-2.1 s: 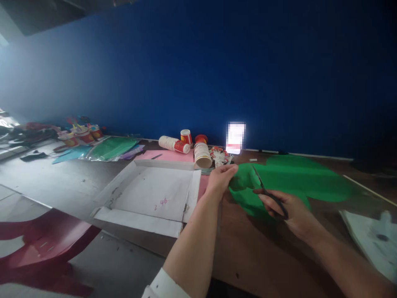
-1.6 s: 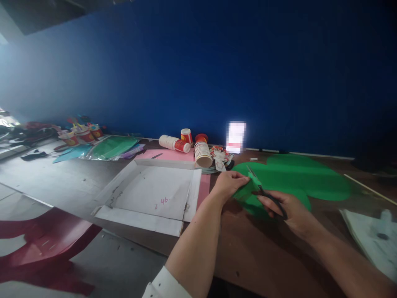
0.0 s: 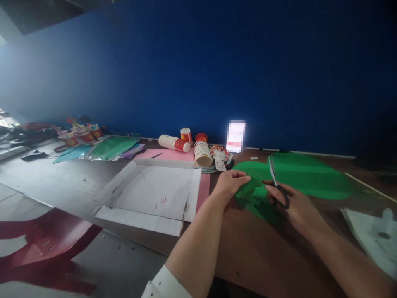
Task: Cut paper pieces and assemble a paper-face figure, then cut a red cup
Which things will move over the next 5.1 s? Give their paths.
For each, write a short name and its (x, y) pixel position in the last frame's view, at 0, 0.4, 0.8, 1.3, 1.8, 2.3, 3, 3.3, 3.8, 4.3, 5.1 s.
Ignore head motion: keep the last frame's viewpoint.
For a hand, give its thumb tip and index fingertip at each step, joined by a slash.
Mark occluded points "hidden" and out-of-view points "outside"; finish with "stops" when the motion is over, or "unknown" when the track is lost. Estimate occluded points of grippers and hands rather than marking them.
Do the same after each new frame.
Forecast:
black-handled scissors: (277, 185) (279, 185) (281, 184) (277, 185) (286, 182) (284, 184) (282, 184) (281, 183) (285, 182) (274, 186) (279, 184)
small green paper piece: (256, 183) (257, 184) (259, 186) (261, 191) (265, 191) (259, 180) (257, 179) (256, 179) (257, 187) (257, 178) (257, 174)
left hand: (252, 178)/(247, 178) (251, 178)/(246, 178) (254, 182)/(248, 181) (257, 187)/(253, 185) (265, 184)/(255, 183) (256, 177)/(248, 180) (251, 177)/(244, 177) (248, 181)/(245, 177) (257, 192)/(253, 188) (253, 181)/(246, 184) (257, 183)/(251, 186)
right hand: (266, 185)/(263, 184) (268, 184)/(265, 182) (269, 184)/(268, 178) (265, 189)/(264, 182) (272, 183)/(274, 177) (269, 184)/(270, 178) (269, 184)/(270, 179) (268, 184)/(268, 179) (271, 183)/(273, 175) (264, 190)/(263, 182) (266, 185)/(267, 180)

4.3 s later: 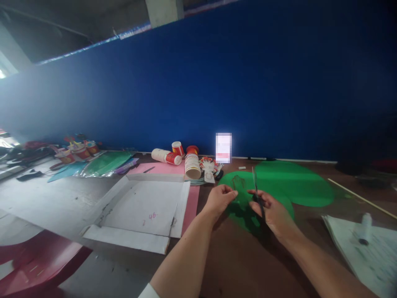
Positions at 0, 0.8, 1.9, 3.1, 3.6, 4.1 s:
left hand: (238, 192)/(233, 195) (242, 193)/(238, 196) (245, 198)/(241, 199) (245, 196)/(238, 197) (244, 195)/(237, 196) (243, 193)/(237, 196)

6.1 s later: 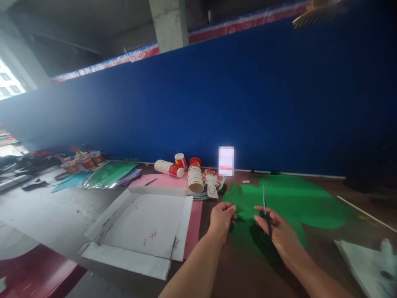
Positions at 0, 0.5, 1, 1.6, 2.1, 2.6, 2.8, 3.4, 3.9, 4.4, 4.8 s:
black-handled scissors: (265, 212) (265, 214) (264, 214) (264, 214) (268, 213) (269, 212) (268, 213) (267, 213) (265, 219) (257, 212) (255, 213)
small green paper piece: (238, 199) (231, 194) (232, 195) (234, 196) (244, 202) (248, 206) (250, 208) (250, 208) (237, 202) stops
left hand: (236, 206)/(233, 207) (229, 203)/(228, 204) (232, 202)/(229, 204) (232, 204)/(231, 205) (243, 210)/(237, 212) (248, 215)/(241, 217) (248, 218)/(244, 220) (247, 214)/(243, 217) (233, 206)/(233, 207) stops
right hand: (254, 214)/(255, 209) (254, 215)/(254, 210) (253, 216)/(254, 211) (253, 216)/(254, 211) (256, 213)/(257, 209) (256, 213)/(259, 209) (256, 215)/(258, 210) (255, 214)/(258, 211) (255, 219)/(267, 217) (255, 219)/(261, 217) (260, 223)/(262, 219)

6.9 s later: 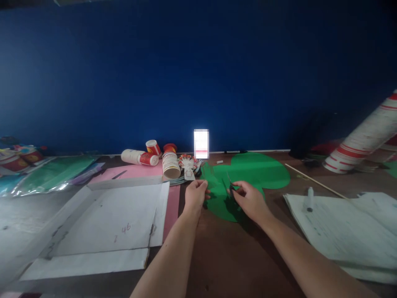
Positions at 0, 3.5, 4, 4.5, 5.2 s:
small green paper piece: (210, 176) (211, 176) (211, 175) (204, 169) (205, 171)

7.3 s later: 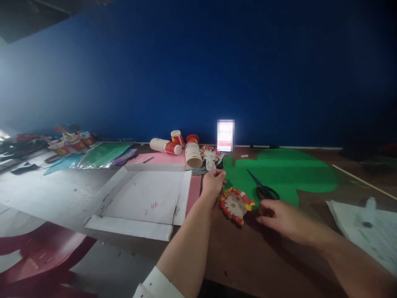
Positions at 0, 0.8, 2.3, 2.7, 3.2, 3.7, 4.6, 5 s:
black-handled scissors: (261, 188) (261, 188) (261, 188) (261, 188) (263, 189) (266, 182) (266, 178) (269, 177)
small green paper piece: (229, 166) (224, 163) (226, 161) (229, 162) (242, 171) (242, 173) (244, 172) (246, 171)
paper-face figure with red and yellow trim: (236, 205) (243, 183) (236, 185) (238, 191) stops
left hand: (225, 172)/(225, 174) (220, 169)/(221, 171) (223, 168)/(224, 168) (226, 169)/(225, 170) (237, 176)/(233, 179) (237, 177)/(233, 181) (240, 177)/(235, 180) (242, 180)/(236, 182)
right hand: (257, 217)/(263, 219) (251, 199)/(255, 202) (249, 201)/(253, 206) (263, 191)/(262, 193) (264, 195)/(264, 192) (267, 184)/(262, 180) (268, 186)/(261, 177) (268, 185)/(264, 175)

